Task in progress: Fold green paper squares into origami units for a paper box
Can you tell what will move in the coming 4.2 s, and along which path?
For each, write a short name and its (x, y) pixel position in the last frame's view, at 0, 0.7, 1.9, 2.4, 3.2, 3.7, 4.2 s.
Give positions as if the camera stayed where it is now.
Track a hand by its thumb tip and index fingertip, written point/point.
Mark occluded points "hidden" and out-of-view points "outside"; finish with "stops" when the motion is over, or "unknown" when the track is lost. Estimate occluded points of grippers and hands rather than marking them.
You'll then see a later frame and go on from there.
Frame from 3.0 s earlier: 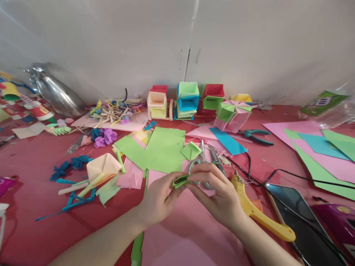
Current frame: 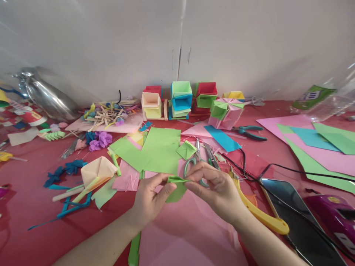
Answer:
folded green paper square: (176, 189) (178, 187) (185, 184) (187, 185) (183, 169) (185, 173) (185, 173)
left hand: (175, 184)/(178, 184) (173, 179)/(179, 176) (172, 180)/(169, 182) (173, 178)/(172, 170) (168, 166)/(169, 174) (179, 177)/(179, 183) (177, 176)/(178, 188)
right hand: (186, 182)/(187, 186) (186, 176)/(185, 180) (185, 177)/(186, 183) (186, 174)/(187, 183) (184, 179)/(185, 157) (183, 178)/(178, 173) (184, 179)/(179, 170)

